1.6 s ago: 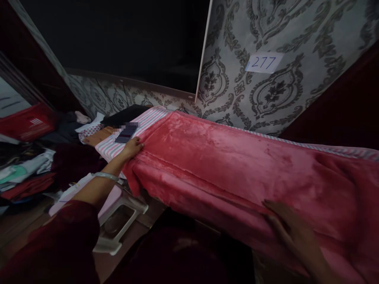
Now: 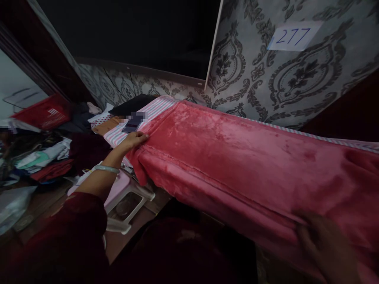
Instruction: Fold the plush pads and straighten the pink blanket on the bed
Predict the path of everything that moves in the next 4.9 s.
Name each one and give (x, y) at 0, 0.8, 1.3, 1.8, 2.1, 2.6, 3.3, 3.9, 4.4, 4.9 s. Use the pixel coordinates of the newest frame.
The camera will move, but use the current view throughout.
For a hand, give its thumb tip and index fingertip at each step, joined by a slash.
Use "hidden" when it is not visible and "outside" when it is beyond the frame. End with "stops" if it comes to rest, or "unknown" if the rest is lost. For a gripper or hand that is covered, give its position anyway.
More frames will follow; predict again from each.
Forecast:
pink plush pad: (264, 164) (265, 164) (265, 166) (264, 166) (265, 165) (257, 158) (207, 160) (184, 147) (185, 152) (206, 156)
left hand: (149, 137)/(143, 141) (147, 136)/(142, 141) (145, 139)/(141, 142) (149, 139)/(147, 138) (145, 134)/(145, 129) (147, 139)/(144, 142) (147, 144)/(146, 144) (141, 141)/(142, 145) (135, 135)/(134, 139) (135, 138)/(132, 135)
right hand: (298, 223)/(290, 213) (302, 226)/(291, 212) (305, 226)/(293, 215) (293, 222)/(285, 208) (309, 228)/(294, 212) (288, 208)/(277, 193) (191, 115)/(190, 109) unknown

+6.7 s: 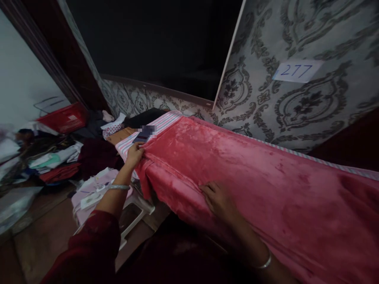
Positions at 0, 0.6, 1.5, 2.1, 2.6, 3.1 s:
pink plush pad: (261, 183) (250, 174) (242, 171) (243, 165) (228, 159) (233, 160)
right hand: (205, 191)/(198, 189) (209, 195)/(205, 188) (324, 255)/(306, 240) outside outside outside

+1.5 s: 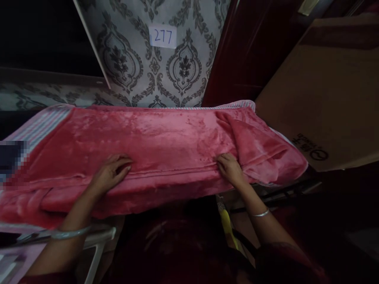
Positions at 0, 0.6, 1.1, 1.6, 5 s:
pink plush pad: (163, 142) (162, 137) (154, 139) (157, 137) (153, 141)
left hand: (129, 166)/(132, 163) (168, 140)/(167, 135) (203, 148)/(205, 140) (202, 148)/(204, 140) (151, 115)/(146, 113)
right hand: (219, 163)/(212, 161) (253, 159)/(249, 158) (273, 146)/(280, 149) (280, 120)/(288, 124) (206, 128)/(202, 116)

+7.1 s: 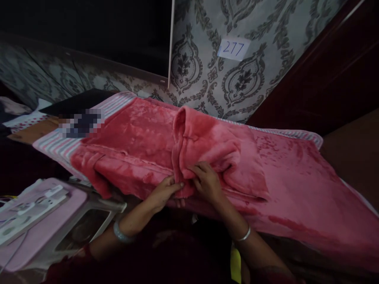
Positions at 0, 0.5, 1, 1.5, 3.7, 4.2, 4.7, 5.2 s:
pink plush pad: (181, 144) (181, 146) (182, 145) (187, 148) (181, 144) (182, 145) (165, 150) (156, 146)
left hand: (188, 184)/(186, 185) (185, 181)/(185, 191) (182, 173)/(183, 194) (168, 129)/(170, 116) (155, 122)/(154, 116) unknown
right hand: (193, 174)/(184, 170) (192, 186)/(182, 176) (192, 188)/(184, 172) (206, 192)/(199, 182) (233, 161)/(227, 154) (249, 157)/(244, 153) (175, 119)/(172, 113) (164, 110)/(165, 111)

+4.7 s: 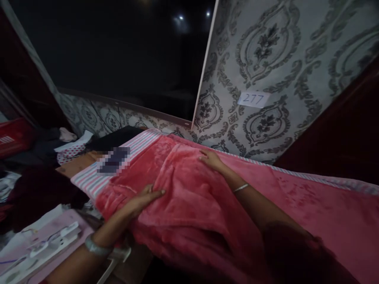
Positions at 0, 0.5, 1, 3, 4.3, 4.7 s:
pink plush pad: (189, 193) (180, 187) (168, 182) (204, 182) (206, 186) (202, 188)
left hand: (167, 190)/(166, 188) (163, 195)/(162, 192) (144, 169)/(143, 168) (148, 169)/(139, 168) (146, 167)/(138, 170) (143, 169)/(137, 169)
right hand: (200, 158)/(197, 151) (187, 146)/(188, 147) (186, 143)/(185, 140) (298, 278)/(287, 263) (287, 277)/(302, 261) outside/(287, 264)

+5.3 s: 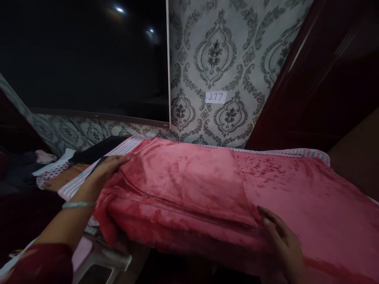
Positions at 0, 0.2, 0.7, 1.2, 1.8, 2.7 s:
pink plush pad: (187, 177) (202, 179) (214, 175) (213, 175) (220, 180) (214, 179)
left hand: (135, 157)/(130, 161) (179, 145)/(179, 145) (241, 216)/(242, 209) (246, 224)/(245, 222) (192, 198)/(194, 185) (175, 197)/(183, 187)
right hand: (263, 218)/(258, 210) (258, 194)/(252, 190) (252, 186)/(247, 181) (238, 188)/(241, 175) (243, 192)/(246, 181) (245, 199)/(249, 184)

